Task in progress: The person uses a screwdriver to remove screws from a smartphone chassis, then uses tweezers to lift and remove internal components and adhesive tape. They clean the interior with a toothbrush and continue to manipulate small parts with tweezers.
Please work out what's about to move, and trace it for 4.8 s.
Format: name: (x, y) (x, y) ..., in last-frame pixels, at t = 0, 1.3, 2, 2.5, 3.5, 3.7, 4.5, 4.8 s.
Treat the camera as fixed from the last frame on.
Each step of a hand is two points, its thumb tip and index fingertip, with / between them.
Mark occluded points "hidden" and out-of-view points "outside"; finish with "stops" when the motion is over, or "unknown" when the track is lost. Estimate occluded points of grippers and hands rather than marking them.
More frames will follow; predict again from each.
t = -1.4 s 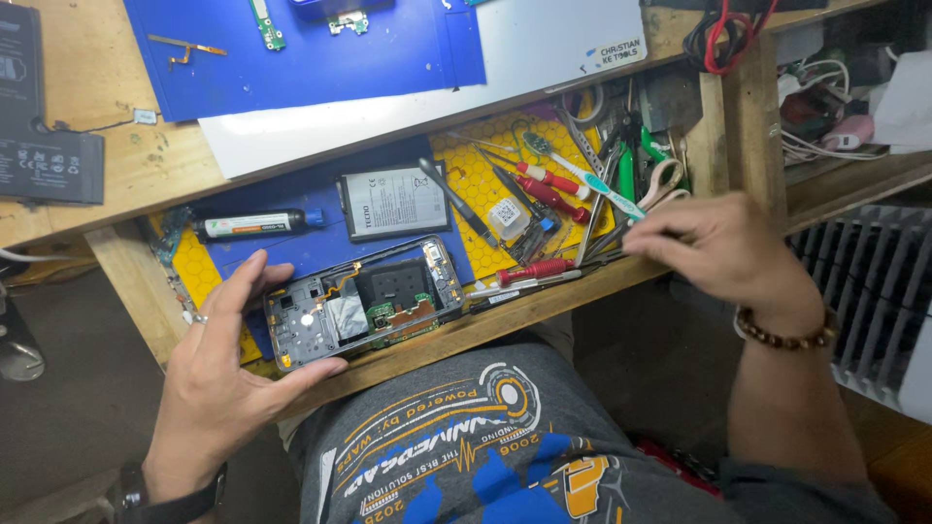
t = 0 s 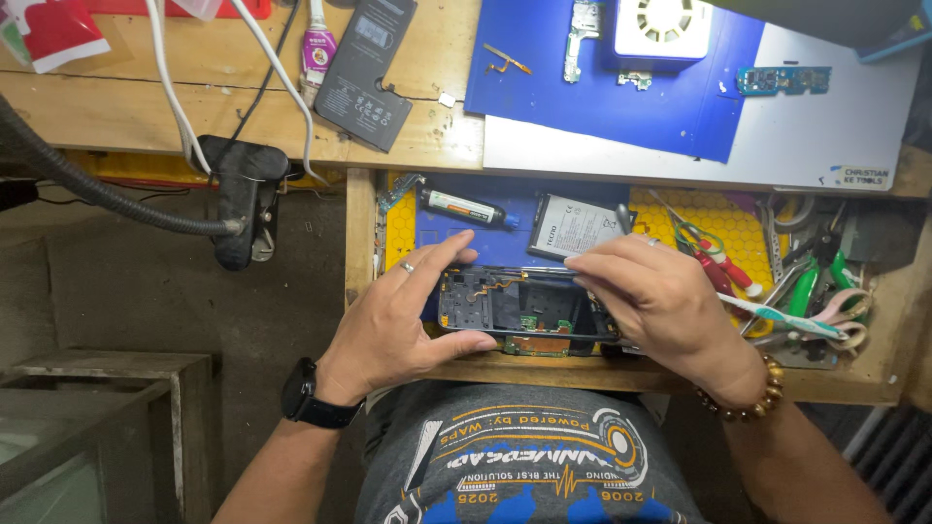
curved metal tweezers: (553, 271) (542, 272) (544, 272) (544, 271) (543, 272) (542, 272) (547, 272) (565, 255)
right hand: (580, 283)/(576, 264) (568, 282)/(564, 266) (570, 283)/(568, 267) (571, 281)/(567, 266) (569, 283)/(566, 267) (570, 284)/(565, 267) (572, 276)/(569, 260) (557, 273)/(559, 254)

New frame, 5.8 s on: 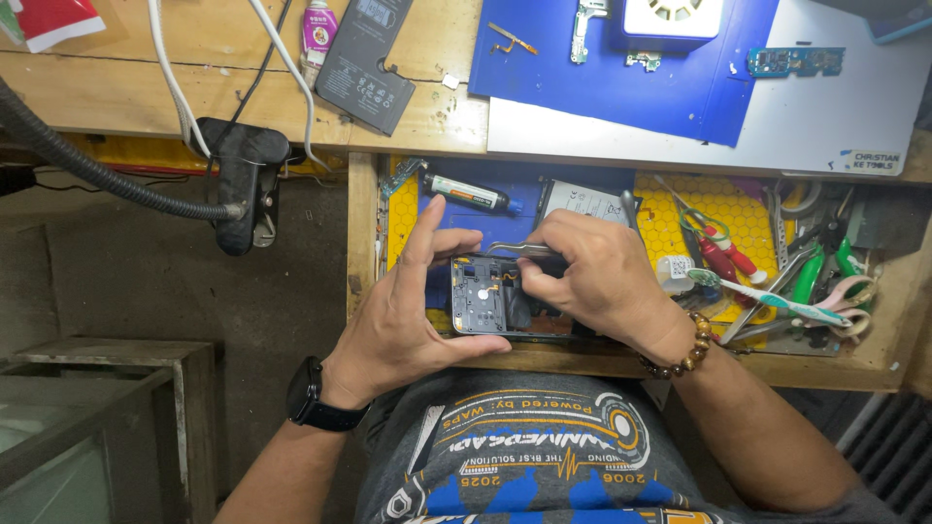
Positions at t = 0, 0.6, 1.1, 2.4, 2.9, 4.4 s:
black smartphone chassis frame: (533, 298) (531, 298) (533, 297) (538, 296) (537, 298) (553, 276)
curved metal tweezers: (532, 249) (530, 248) (550, 243) (565, 267) (564, 265) (628, 195)
left hand: (505, 355)/(438, 198) (505, 354)/(439, 199) (503, 350)/(435, 192) (500, 343)/(456, 213) (499, 347)/(458, 214) (525, 245)/(526, 227)
right hand: (523, 266)/(534, 252) (519, 264)/(532, 253) (538, 253)/(534, 244) (586, 278)/(584, 259) (585, 276)/(585, 258) (604, 228)/(598, 235)

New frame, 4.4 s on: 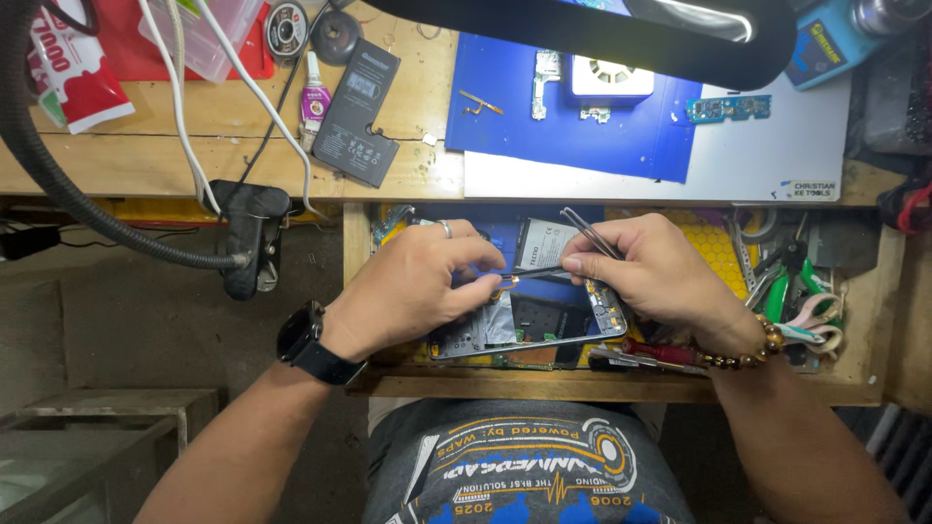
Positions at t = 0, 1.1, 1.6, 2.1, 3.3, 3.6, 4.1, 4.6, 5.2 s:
black smartphone chassis frame: (527, 311) (523, 308) (522, 313) (514, 320) stops
curved metal tweezers: (591, 234) (587, 234) (579, 235) (562, 275) (529, 288) stops
left hand: (497, 285)/(497, 269) (500, 278)/(491, 275) (491, 283)/(486, 281) stops
right hand: (572, 265)/(569, 271) (567, 263)/(565, 270) (561, 265)/(556, 270) (549, 284)/(551, 268) (544, 302)/(544, 281) stops

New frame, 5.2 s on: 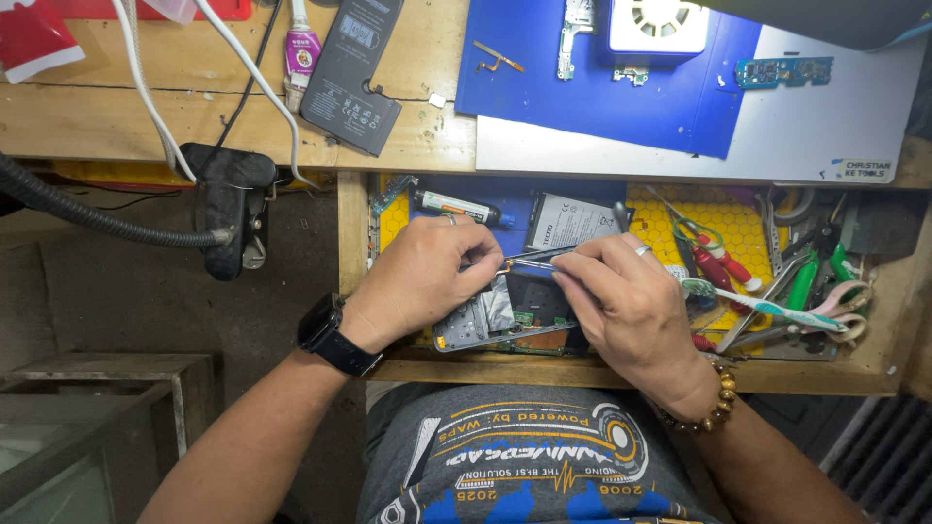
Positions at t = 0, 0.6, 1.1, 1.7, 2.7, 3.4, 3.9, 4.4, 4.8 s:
black smartphone chassis frame: (521, 297) (522, 298) (527, 295) (533, 292) (530, 310) (524, 312) (524, 315) (519, 316) (525, 324)
curved metal tweezers: (545, 265) (546, 267) (548, 268) (649, 287) (649, 347) (632, 360) (612, 384) (624, 364) (570, 299)
left hand: (500, 257)/(493, 257) (499, 256)/(492, 254) (501, 256)/(495, 256) (501, 251)/(502, 251) (499, 264)/(503, 258) (501, 269)/(498, 268) (491, 278)/(494, 271) (483, 274)/(494, 250) (501, 290)/(512, 245)
right hand: (558, 279)/(560, 262) (561, 280)/(563, 262) (564, 282)/(564, 265) (603, 315)/(614, 255) (618, 311)/(616, 293) (612, 324)/(611, 298) (614, 348)/(604, 319) (583, 352)/(599, 309) (562, 308)/(560, 282)

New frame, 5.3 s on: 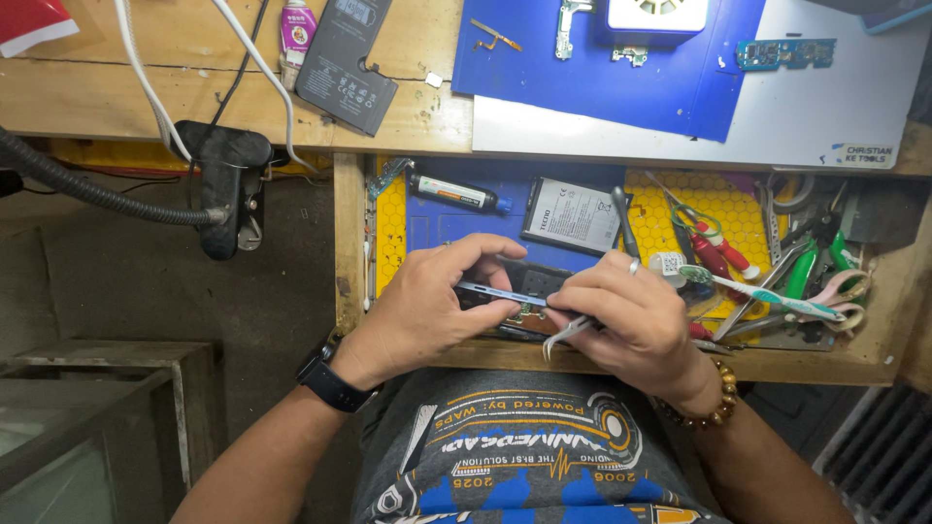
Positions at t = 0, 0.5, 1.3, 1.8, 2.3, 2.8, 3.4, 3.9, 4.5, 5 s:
black smartphone chassis frame: (521, 301) (521, 329) (521, 315) (533, 307) (532, 319) (530, 329) (514, 337) (497, 346) (519, 346) (550, 347)
curved metal tweezers: (572, 329) (559, 380) (590, 295) (600, 269) (545, 270) (524, 273) (578, 267) (568, 299) (583, 286) (583, 287)
left hand: (511, 306)/(517, 252) (504, 332)/(518, 270) (491, 316)/(489, 232) (479, 334)/(476, 221) (491, 351)/(481, 244) (501, 357)/(484, 248) (463, 353)/(451, 254) (448, 361)/(439, 263) (473, 361)/(466, 261) (513, 364)/(503, 262)
right hand: (547, 315)/(558, 297) (544, 340)/(555, 325) (557, 290)/(557, 282) (567, 273)/(562, 270) (535, 280)/(530, 270) (518, 287)/(521, 270) (595, 280)/(585, 253) (598, 317)/(593, 292) (602, 304)/(596, 281) (602, 303)/(593, 284)

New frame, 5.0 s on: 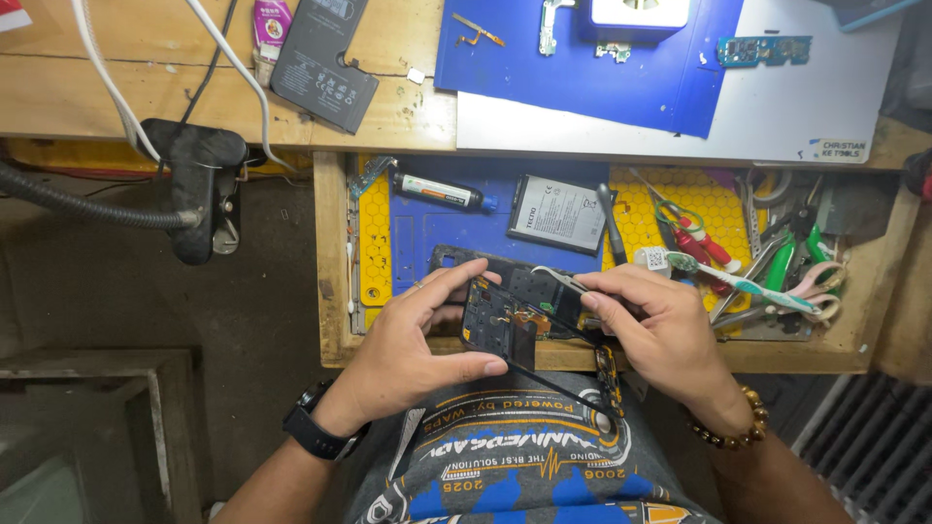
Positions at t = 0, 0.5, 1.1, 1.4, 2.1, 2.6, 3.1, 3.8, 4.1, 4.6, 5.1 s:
black smartphone chassis frame: (539, 348) (540, 353) (540, 356) (540, 356) (538, 355) (536, 356) (536, 357) (537, 352) (535, 350) (524, 355) (523, 316)
curved metal tweezers: (571, 285) (562, 292) (555, 291) (553, 293) (544, 305) (545, 306) (544, 307) (564, 296) (575, 311) (576, 318) (567, 358)
left hand: (501, 367)/(489, 261) (500, 367)/(487, 262) (501, 372)/(492, 271) (500, 368)/(491, 268) (500, 368)/(490, 269) (499, 368)/(491, 268) (499, 369)/(488, 268) (498, 369)/(489, 268) (497, 369)/(489, 266) (495, 308)/(494, 300) (497, 309)/(508, 300)
right hand: (590, 301)/(580, 282) (582, 310)/(578, 286) (576, 311)/(571, 288) (573, 312)/(569, 289) (565, 325)/(562, 297) (567, 325)/(566, 300) (567, 324)/(565, 300) (570, 314)/(571, 289) (562, 324)/(560, 306) (569, 327)/(561, 315) (589, 354)/(577, 320)

